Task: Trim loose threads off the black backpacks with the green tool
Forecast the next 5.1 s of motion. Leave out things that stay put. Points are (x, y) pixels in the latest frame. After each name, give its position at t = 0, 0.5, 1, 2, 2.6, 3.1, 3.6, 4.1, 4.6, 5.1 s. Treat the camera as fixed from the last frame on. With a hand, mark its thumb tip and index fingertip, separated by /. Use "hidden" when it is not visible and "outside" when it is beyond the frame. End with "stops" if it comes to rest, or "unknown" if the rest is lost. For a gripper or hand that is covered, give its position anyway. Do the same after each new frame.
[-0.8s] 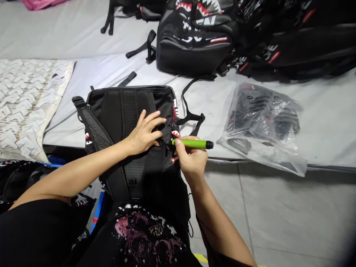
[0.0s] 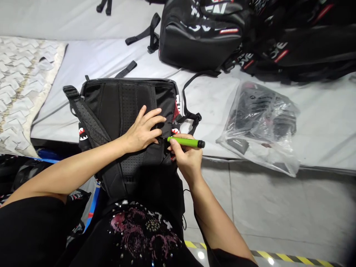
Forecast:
black backpack with shark print: (129, 139) (129, 135) (128, 134) (139, 147) (136, 137) (130, 161) (142, 168) (147, 163) (155, 167) (147, 162)
green pen-shaped trimming tool: (186, 142) (183, 124) (178, 123) (184, 140) (184, 153) (184, 172) (172, 159) (164, 162) (169, 161) (179, 151)
left hand: (160, 141)/(158, 134) (160, 140)/(158, 134) (160, 139)/(160, 133) (161, 141)/(160, 134) (160, 136)/(163, 126) (159, 148)/(155, 130) (157, 139)/(160, 126) (149, 140)/(162, 97) (153, 134)/(169, 104) (155, 133)/(169, 105)
right hand: (171, 138)/(173, 138) (166, 130)/(168, 134) (163, 129)/(165, 131) (168, 138)/(170, 139) unknown

